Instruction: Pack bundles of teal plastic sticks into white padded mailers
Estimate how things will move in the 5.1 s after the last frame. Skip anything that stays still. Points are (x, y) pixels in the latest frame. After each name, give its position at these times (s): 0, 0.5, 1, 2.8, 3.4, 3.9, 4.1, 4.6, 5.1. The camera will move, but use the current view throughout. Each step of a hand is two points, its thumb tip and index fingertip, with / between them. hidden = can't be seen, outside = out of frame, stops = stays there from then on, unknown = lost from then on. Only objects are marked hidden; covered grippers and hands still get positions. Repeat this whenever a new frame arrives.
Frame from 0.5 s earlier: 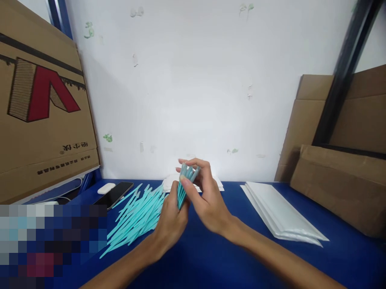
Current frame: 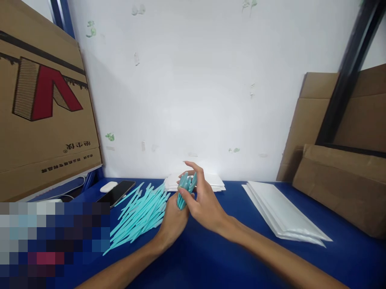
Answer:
bundle of teal plastic sticks: (185, 191) (181, 204) (194, 202) (196, 203) (196, 202) (196, 202) (195, 202) (196, 203) (199, 206)
left hand: (196, 197)/(196, 192) (199, 205)/(196, 209) (205, 214)/(198, 215) (203, 205)/(200, 224) (199, 198)/(203, 221) (198, 197)/(201, 215) (197, 196)/(200, 212) (197, 199)/(198, 214) (203, 207)/(201, 221)
right hand: (181, 189)/(184, 163) (177, 189)/(167, 181) (196, 199)/(190, 197) (201, 196)/(196, 198) (200, 196)/(200, 201) (200, 196)/(201, 205) (200, 195)/(199, 202) (200, 195)/(201, 209) (200, 199)/(195, 197)

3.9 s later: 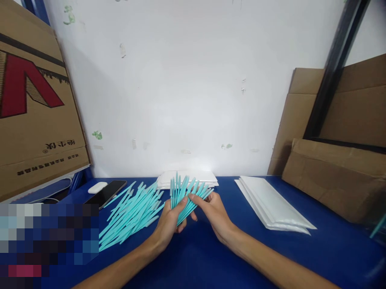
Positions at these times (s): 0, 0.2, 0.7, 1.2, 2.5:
bundle of teal plastic sticks: (187, 200) (186, 199) (186, 200) (190, 203) (212, 195)
left hand: (189, 194)/(193, 212) (188, 193)/(191, 209) (188, 196)/(189, 211) (194, 204)/(192, 218) (178, 199)/(171, 196)
right hand: (191, 193)/(192, 202) (190, 193)/(190, 199) (190, 192)/(192, 206) (189, 197)/(185, 194) (211, 176)/(212, 177)

